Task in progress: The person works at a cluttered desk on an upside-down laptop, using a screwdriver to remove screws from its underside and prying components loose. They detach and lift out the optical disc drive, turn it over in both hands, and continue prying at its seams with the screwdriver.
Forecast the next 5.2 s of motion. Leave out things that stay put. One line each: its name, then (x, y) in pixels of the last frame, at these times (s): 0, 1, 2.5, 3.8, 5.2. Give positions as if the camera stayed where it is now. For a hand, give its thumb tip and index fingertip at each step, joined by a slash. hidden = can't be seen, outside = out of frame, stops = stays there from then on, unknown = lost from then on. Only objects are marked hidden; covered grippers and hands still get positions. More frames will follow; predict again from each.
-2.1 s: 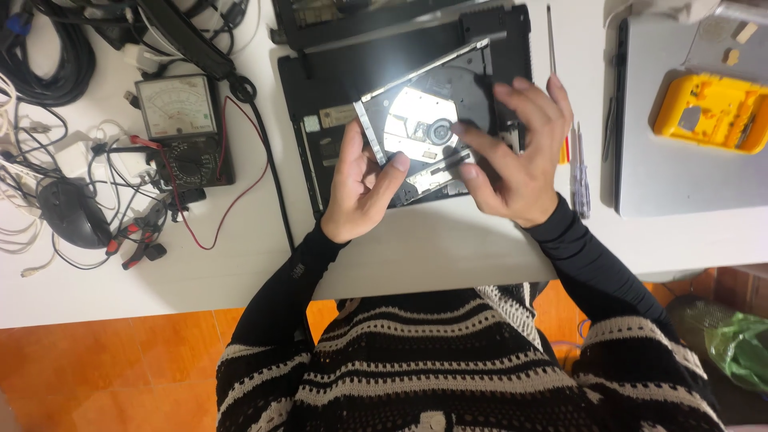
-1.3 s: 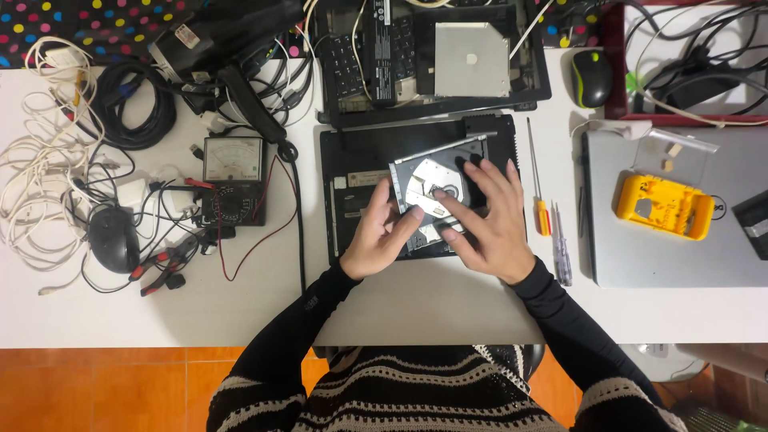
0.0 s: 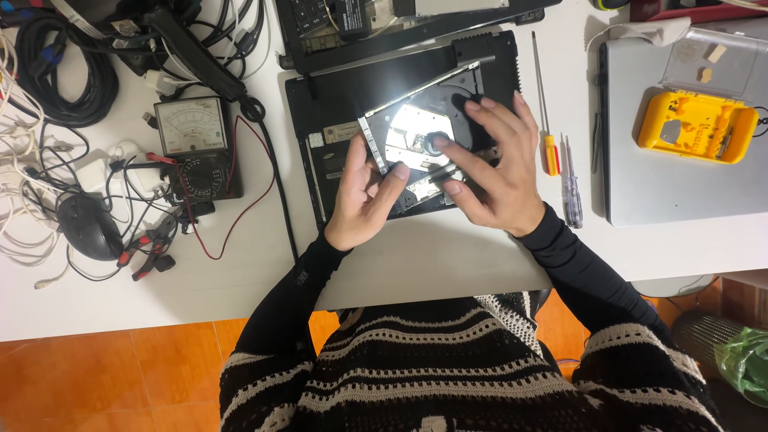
black and silver optical disc drive: (430, 138) (441, 153) (433, 152) (437, 138) (441, 139)
left hand: (402, 168)/(391, 124) (406, 226)/(381, 140) (388, 244)/(386, 150) (388, 190)/(392, 144) (400, 194)/(403, 148)
right hand: (444, 179)/(442, 147) (485, 187)/(520, 125) (510, 160)/(504, 110) (475, 173)/(494, 122) (472, 173)/(488, 122)

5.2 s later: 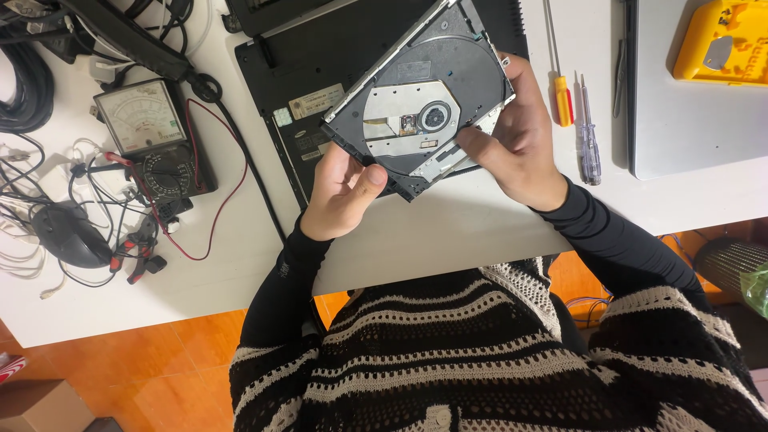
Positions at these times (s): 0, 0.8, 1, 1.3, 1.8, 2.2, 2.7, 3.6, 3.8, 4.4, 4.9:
black and silver optical disc drive: (422, 101) (425, 106) (424, 106) (424, 107) (427, 110) (429, 110) (427, 105) (414, 118) stops
left hand: (378, 175)/(380, 115) (378, 178)/(379, 120) (376, 178)/(378, 121) (374, 177)/(375, 118) (379, 181)/(381, 125) (384, 188)/(388, 126) (382, 168)/(384, 121) (374, 145)/(370, 121) (375, 144)/(371, 124) (372, 145)/(370, 123) (325, 136)/(362, 123)
right hand: (463, 137)/(478, 72) (463, 139)/(483, 85) (462, 142)/(481, 84) (460, 145)/(481, 86) (456, 143)/(483, 81) (457, 139)/(482, 76) (459, 134)/(480, 81) (448, 141)/(466, 100) (449, 142)/(468, 99) (449, 145)/(467, 99) (453, 145)/(461, 99)

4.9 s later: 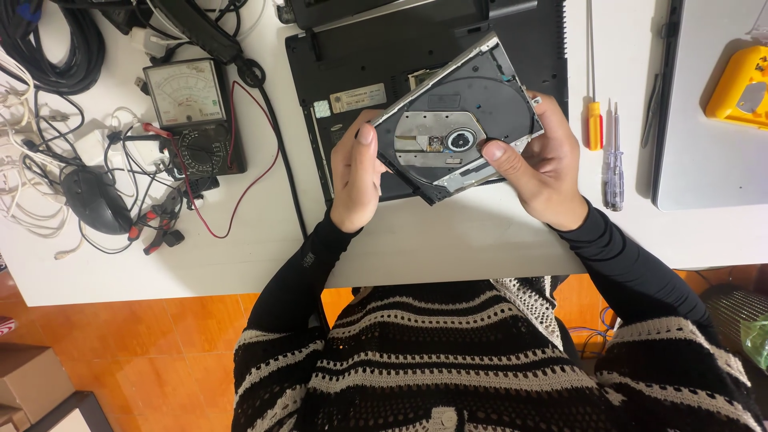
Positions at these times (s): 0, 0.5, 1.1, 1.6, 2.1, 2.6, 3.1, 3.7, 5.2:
black and silver optical disc drive: (456, 124) (464, 121) (479, 118) (481, 117) (477, 135) (476, 154) (484, 163) (478, 150) (475, 151)
left hand: (367, 126)/(400, 119) (369, 135)/(405, 121) (419, 174)/(432, 144) (414, 167)/(425, 130) (413, 145)/(420, 128) (424, 162)/(438, 158) (444, 191)/(451, 193) (424, 178)/(430, 189) (422, 183)/(420, 203)
right hand: (490, 149)/(503, 107) (508, 141)/(511, 88) (529, 129)/(531, 77) (524, 136)/(533, 89) (503, 162)/(525, 106) (492, 187)/(506, 157) (506, 221)/(513, 196) (484, 206)/(567, 194) (515, 172)/(558, 167)

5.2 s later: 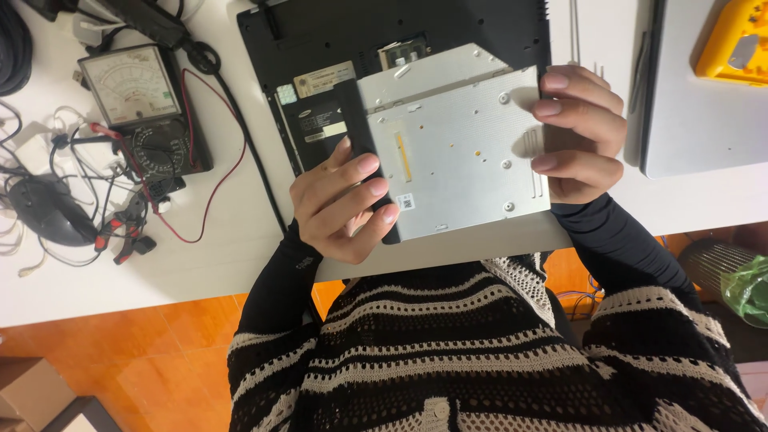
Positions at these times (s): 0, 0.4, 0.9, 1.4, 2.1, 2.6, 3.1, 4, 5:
black and silver optical disc drive: (448, 144) (441, 152) (440, 155) (433, 157) (426, 170) (425, 169) (429, 150) (407, 128) (405, 149)
left hand: (395, 182)/(392, 208) (396, 188)/(389, 212) (399, 191)/(386, 216) (387, 196)/(381, 218) (372, 201)/(368, 218) (374, 199)/(366, 216) (374, 147)/(355, 141) (322, 124)/(334, 150) (325, 139)/(345, 154)
right hand: (493, 161)/(539, 154) (482, 159)/(557, 145) (478, 161)/(542, 144) (472, 168)/(517, 151) (472, 179)/(489, 182) (469, 176)/(481, 183) (479, 152)/(493, 138) (489, 124)/(472, 114) (491, 129)/(483, 106)

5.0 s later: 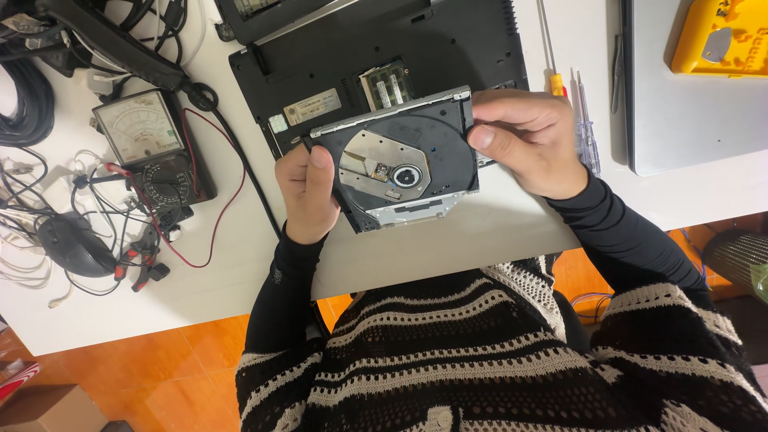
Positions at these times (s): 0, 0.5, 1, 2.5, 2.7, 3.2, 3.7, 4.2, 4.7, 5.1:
black and silver optical disc drive: (397, 160) (382, 144) (374, 132) (393, 135) (408, 125) (413, 141) (392, 141) (378, 129) (399, 130) (398, 138)
left hand: (320, 154)/(341, 167) (304, 131)/(323, 163) (296, 147)/(324, 122) (315, 168)/(340, 136) (325, 159)/(350, 152) (286, 133)/(405, 111) (324, 125)/(408, 107) (301, 127)/(385, 98) (325, 130)/(363, 126) (350, 149)/(342, 127)
right hand: (479, 137)/(470, 115) (482, 125)/(454, 111) (467, 148)/(459, 120) (486, 125)/(473, 110) (496, 111)/(481, 96) (490, 100)/(473, 89) (474, 101)/(455, 87) (456, 132)/(437, 108) (464, 118)/(450, 112) (465, 128)/(448, 114)

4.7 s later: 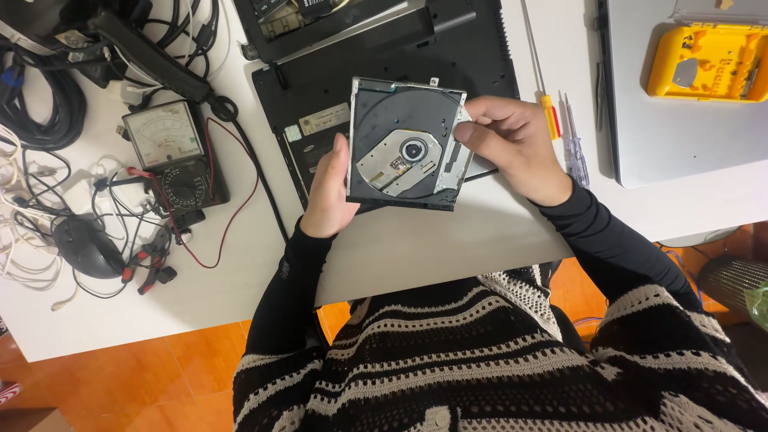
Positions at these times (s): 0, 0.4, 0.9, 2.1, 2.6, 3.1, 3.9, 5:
black and silver optical disc drive: (406, 144) (404, 150) (404, 152) (405, 138) (398, 127) (402, 127) (412, 133) (412, 118)
left hand: (338, 142)/(372, 141) (359, 161)/(353, 141) (339, 143)/(343, 176) (342, 141)/(357, 167) (334, 144)/(370, 123) (385, 178)/(384, 141) (401, 184)/(401, 149) (411, 191)/(408, 133)
right hand: (464, 133)/(452, 127) (465, 141)/(450, 129) (468, 140)/(450, 128) (468, 131)/(456, 110) (451, 147)/(435, 119) (449, 153)/(433, 123) (452, 156)/(438, 119) (425, 166)/(447, 72)

